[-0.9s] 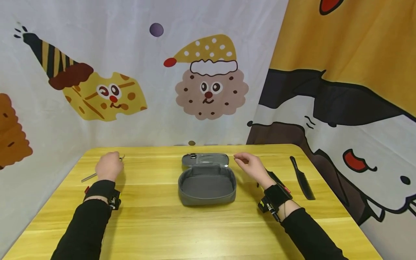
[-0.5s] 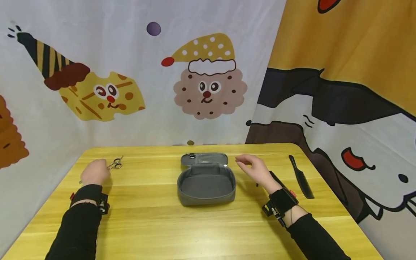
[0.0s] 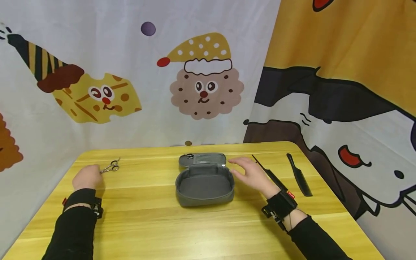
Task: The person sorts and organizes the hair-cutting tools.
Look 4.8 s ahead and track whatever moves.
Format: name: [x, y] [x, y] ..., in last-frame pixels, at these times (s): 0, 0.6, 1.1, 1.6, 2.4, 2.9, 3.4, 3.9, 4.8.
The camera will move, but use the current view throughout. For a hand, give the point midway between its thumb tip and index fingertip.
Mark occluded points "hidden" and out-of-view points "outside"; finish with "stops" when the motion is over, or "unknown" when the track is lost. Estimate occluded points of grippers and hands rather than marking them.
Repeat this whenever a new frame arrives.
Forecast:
silver hair scissors: [105, 170] [105, 170] [108, 171] [109, 174] [124, 159] [139, 147] [155, 143] [168, 142] [189, 153]
left hand: [97, 176] [99, 178] [102, 176] [102, 183] [117, 172] [136, 157] [154, 153] [170, 151] [190, 164]
right hand: [230, 167] [219, 176] [213, 183] [210, 184] [201, 182] [199, 171] [199, 168] [199, 166] [192, 173]

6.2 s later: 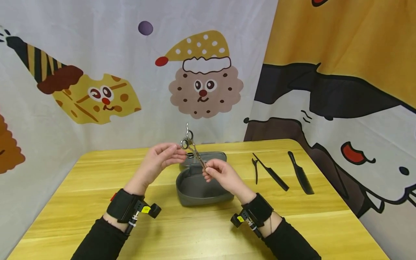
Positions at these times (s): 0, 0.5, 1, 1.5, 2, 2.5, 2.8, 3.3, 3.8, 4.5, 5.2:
silver hair scissors: [196, 152] [191, 158] [191, 164] [192, 165] [191, 161] [183, 157] [179, 157] [174, 158] [172, 161] [169, 164] [167, 164]
left hand: [181, 148] [177, 147] [179, 156] [178, 159] [176, 158] [168, 156] [164, 156] [159, 157] [156, 160] [154, 163] [153, 164]
right hand: [205, 171] [208, 176] [211, 176] [214, 171] [214, 163] [224, 152] [228, 151] [230, 153] [228, 156] stops

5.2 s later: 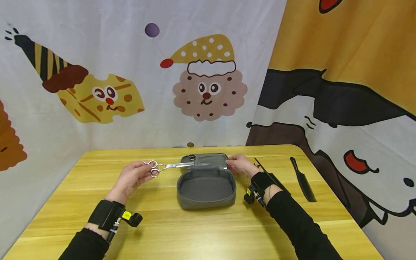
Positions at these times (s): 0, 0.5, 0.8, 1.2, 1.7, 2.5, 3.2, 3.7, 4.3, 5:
silver hair scissors: [168, 166] [167, 165] [167, 165] [168, 165] [170, 165] [174, 165] [177, 164] [184, 164] [186, 164] [187, 164]
left hand: [154, 166] [153, 165] [153, 165] [155, 165] [157, 165] [161, 164] [164, 164] [170, 164] [173, 163] [174, 163]

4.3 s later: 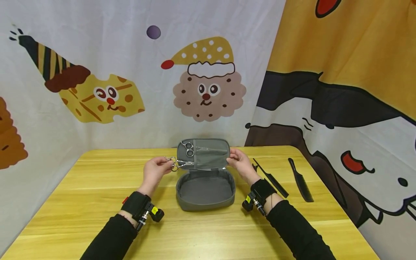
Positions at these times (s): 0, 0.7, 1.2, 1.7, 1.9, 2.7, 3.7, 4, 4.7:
silver hair scissors: [185, 164] [187, 164] [191, 164] [195, 165] [196, 164] [197, 164] stops
left hand: [173, 163] [173, 163] [177, 163] [182, 163] stops

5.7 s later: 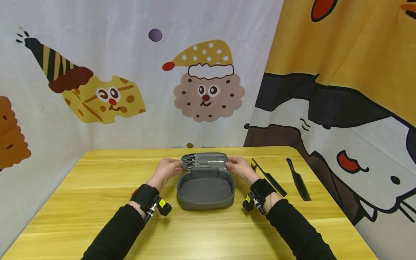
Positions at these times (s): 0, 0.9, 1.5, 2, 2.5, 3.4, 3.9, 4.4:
left hand: [181, 163] [182, 164] [179, 163] [178, 160] [178, 161] [187, 169] [190, 172] [189, 174]
right hand: [229, 161] [228, 163] [229, 163] [238, 160] [250, 161] [264, 170] stops

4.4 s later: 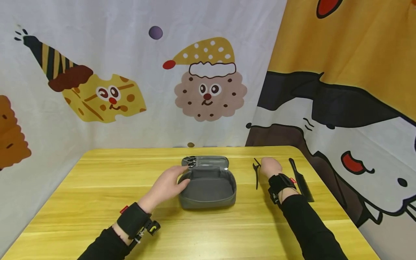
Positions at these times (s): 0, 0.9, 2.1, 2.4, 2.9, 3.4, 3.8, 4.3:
black rat-tail comb: [269, 176] [273, 174] [245, 171] [237, 171] [228, 173] [219, 174] [214, 177] [209, 177]
left hand: [190, 174] [190, 176] [207, 169] [211, 165] [214, 169] [211, 177] [210, 178] [205, 177]
right hand: [264, 171] [268, 171] [238, 165] [231, 169] [224, 173] [221, 177] [220, 179] [213, 175]

